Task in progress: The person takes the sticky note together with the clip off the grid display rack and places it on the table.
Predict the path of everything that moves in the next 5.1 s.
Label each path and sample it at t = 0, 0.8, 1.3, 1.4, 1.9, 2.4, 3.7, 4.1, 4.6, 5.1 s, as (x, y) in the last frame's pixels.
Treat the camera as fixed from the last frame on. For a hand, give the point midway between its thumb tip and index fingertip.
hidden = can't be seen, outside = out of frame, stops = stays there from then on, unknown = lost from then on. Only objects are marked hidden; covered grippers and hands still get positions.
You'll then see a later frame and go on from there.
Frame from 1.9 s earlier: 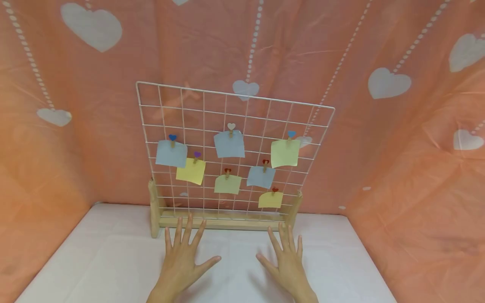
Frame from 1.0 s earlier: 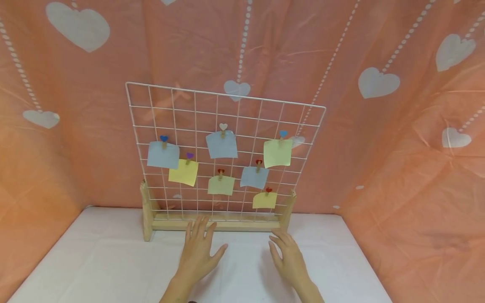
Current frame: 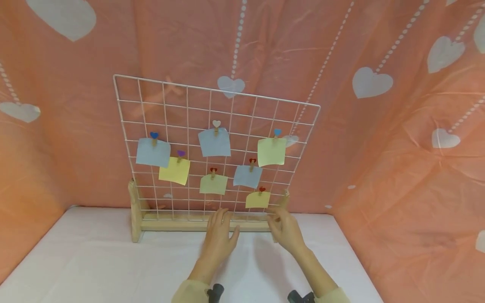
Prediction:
yellow sticky note: (258, 200) (258, 200) (258, 200) (258, 200) (258, 201) (257, 201) (249, 222) (246, 230) (247, 239) (248, 249)
red heart wooden clip: (261, 191) (261, 191) (261, 191) (261, 191) (261, 190) (263, 190) (270, 202) (274, 210) (280, 220) (283, 232)
left hand: (232, 220) (241, 206) (244, 199) (246, 198) (247, 197) (246, 197) (234, 216) (231, 224) (232, 232) (233, 242)
right hand: (265, 214) (264, 191) (260, 189) (259, 188) (259, 189) (260, 189) (270, 201) (274, 210) (278, 219) (281, 231)

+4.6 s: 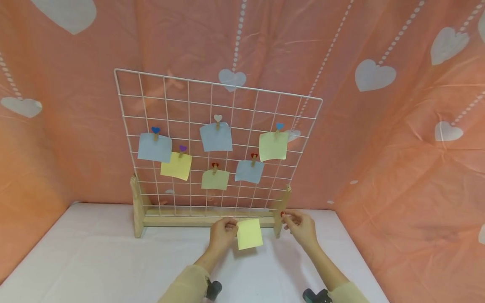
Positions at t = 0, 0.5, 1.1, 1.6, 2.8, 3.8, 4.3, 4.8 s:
yellow sticky note: (249, 234) (250, 244) (253, 250) (256, 253) stops
red heart wooden clip: (282, 215) (285, 227) (289, 241) (290, 246) (291, 250) stops
left hand: (234, 227) (235, 237) (239, 242) (241, 245) (240, 247) (240, 230) (238, 222) (236, 210)
right hand: (280, 214) (283, 226) (286, 239) (288, 245) (291, 250) (296, 234) (298, 210) (290, 195)

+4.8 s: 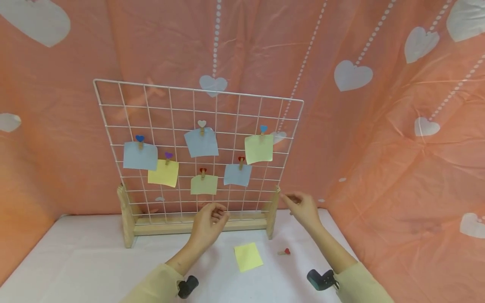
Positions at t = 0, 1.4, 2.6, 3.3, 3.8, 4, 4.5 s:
green sticky note: (259, 148) (259, 148) (259, 150) (261, 151) (260, 151) (261, 151) (256, 157)
left hand: (225, 213) (236, 172) (246, 157) (247, 155) (246, 155) (246, 155) (241, 162)
right hand: (279, 197) (269, 148) (259, 128) (257, 129) (259, 129) (259, 129) (267, 129)

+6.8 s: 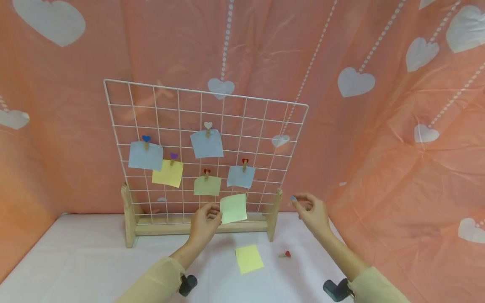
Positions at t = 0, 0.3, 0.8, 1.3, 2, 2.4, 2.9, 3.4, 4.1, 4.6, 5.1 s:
green sticky note: (233, 209) (231, 212) (229, 221) (226, 229) (223, 238) (220, 243) (217, 250) (214, 253) stops
light blue heart wooden clip: (293, 200) (294, 204) (295, 218) (296, 227) (295, 241) (292, 250) (290, 258) stops
left hand: (219, 212) (216, 217) (214, 225) (211, 233) (208, 243) (205, 248) (202, 253) (199, 256) (200, 257) (197, 244) (198, 231)
right hand: (289, 199) (290, 203) (291, 216) (293, 227) (294, 242) (292, 249) (289, 257) (289, 260) (290, 261) (290, 251) (283, 235)

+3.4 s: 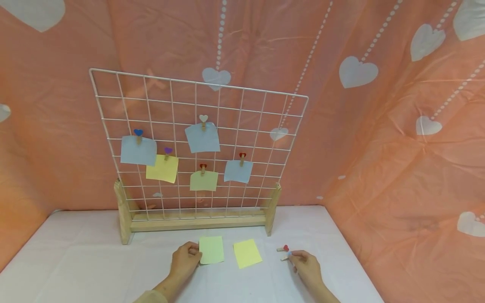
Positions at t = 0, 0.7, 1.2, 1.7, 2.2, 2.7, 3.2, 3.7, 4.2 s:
left hand: (196, 253) (198, 253) (194, 241) (195, 228) (200, 217) (205, 207) (208, 200) (215, 189) (222, 183)
right hand: (288, 255) (288, 256) (288, 246) (281, 230) (273, 213) (266, 198) (262, 184) (253, 171) (245, 162)

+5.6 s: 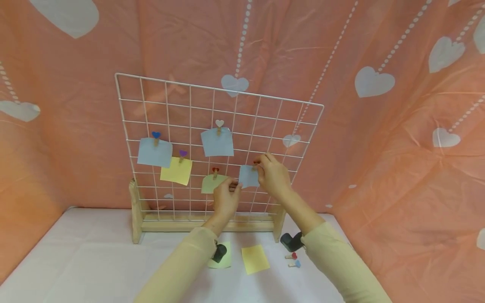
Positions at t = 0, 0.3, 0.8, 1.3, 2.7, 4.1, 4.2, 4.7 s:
blue sticky note: (249, 176) (249, 177) (249, 178) (245, 183) (219, 208) (202, 226) (200, 227) (196, 234)
red heart wooden clip: (255, 164) (256, 165) (259, 166) (266, 165) (281, 194) (293, 226) (293, 227) (294, 235)
left hand: (238, 183) (239, 184) (236, 186) (232, 191) (206, 217) (188, 235) (187, 236) (182, 242)
right hand: (253, 164) (253, 165) (257, 163) (263, 163) (277, 194) (291, 225) (292, 227) (293, 234)

